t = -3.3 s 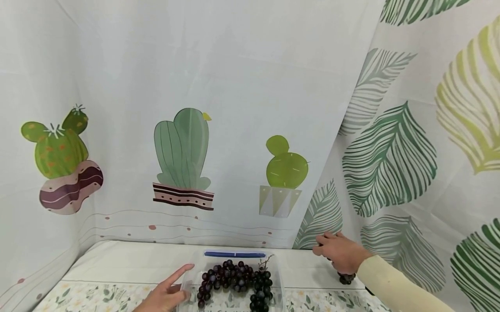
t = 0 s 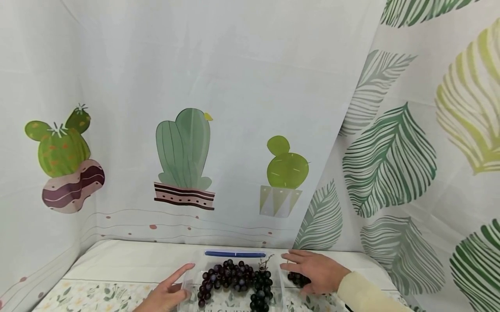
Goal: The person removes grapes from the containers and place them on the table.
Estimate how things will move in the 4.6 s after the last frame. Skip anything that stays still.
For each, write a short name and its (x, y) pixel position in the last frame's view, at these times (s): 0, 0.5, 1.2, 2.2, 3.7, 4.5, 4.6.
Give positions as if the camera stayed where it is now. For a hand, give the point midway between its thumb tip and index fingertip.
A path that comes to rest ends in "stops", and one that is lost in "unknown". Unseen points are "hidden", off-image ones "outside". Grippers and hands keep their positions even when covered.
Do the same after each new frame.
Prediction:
right hand: (292, 282) (286, 273) (268, 275) (261, 291) (260, 294) (255, 295) (254, 294)

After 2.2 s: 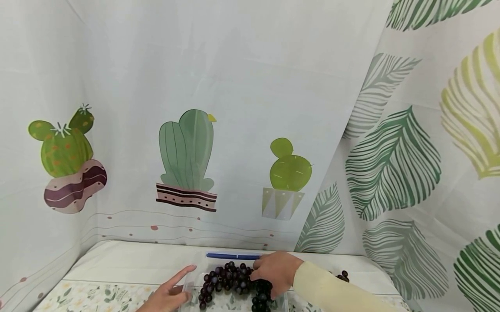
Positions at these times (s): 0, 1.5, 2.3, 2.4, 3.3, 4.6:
right hand: (263, 293) (262, 297) (257, 298) (256, 297) (257, 300) (266, 280)

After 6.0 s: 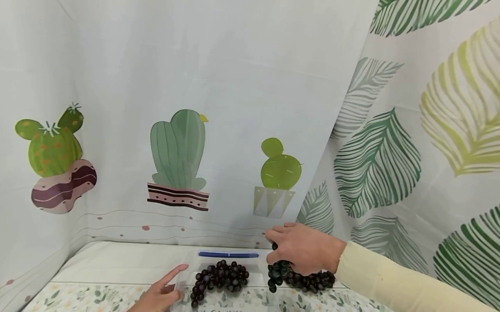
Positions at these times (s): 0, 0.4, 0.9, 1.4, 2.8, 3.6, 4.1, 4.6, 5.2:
green-black grape bunch: (278, 272) (288, 271) (295, 273) (293, 279) (296, 293) (304, 298) (307, 299) (311, 297) (315, 298)
right hand: (283, 264) (292, 261) (300, 264) (295, 275) (301, 294) (313, 299) (319, 300) (325, 301) (331, 307)

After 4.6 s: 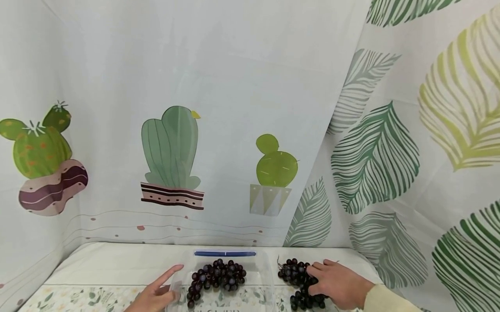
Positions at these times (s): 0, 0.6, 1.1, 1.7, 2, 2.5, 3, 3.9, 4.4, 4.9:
green-black grape bunch: (308, 297) (312, 297) (313, 298) (322, 306) (317, 306) (306, 305) stops
right hand: (323, 299) (329, 304) (330, 311) (329, 307) (328, 307) (322, 302) (302, 290) (248, 281) (230, 279) (224, 281)

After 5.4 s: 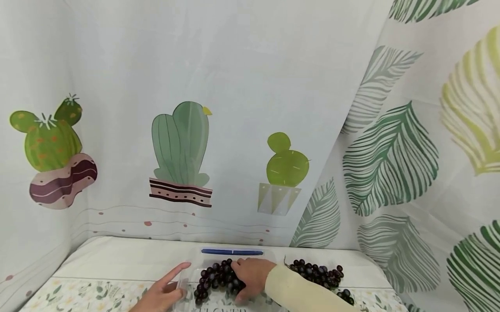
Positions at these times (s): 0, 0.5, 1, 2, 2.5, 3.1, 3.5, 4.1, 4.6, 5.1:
dark purple grape bunch: (220, 277) (218, 279) (217, 281) (229, 274) (232, 267) (239, 257) (250, 260) (268, 264) (283, 270) (291, 277)
right hand: (234, 284) (230, 288) (230, 289) (240, 272) (243, 260) (251, 249) (262, 253) (283, 259) (298, 265) (309, 272)

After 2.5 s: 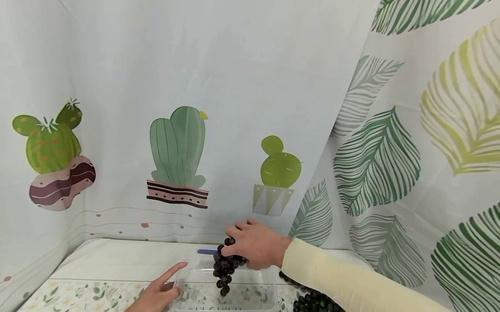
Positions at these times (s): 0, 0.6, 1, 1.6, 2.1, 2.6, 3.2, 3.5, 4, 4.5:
dark purple grape bunch: (227, 265) (234, 255) (245, 257) (263, 261) (277, 267) (285, 273) (300, 275) (299, 282) (295, 292) (296, 296)
right hand: (238, 258) (246, 247) (256, 251) (276, 256) (290, 261) (300, 268) (312, 267) (310, 278) (305, 292) (307, 302)

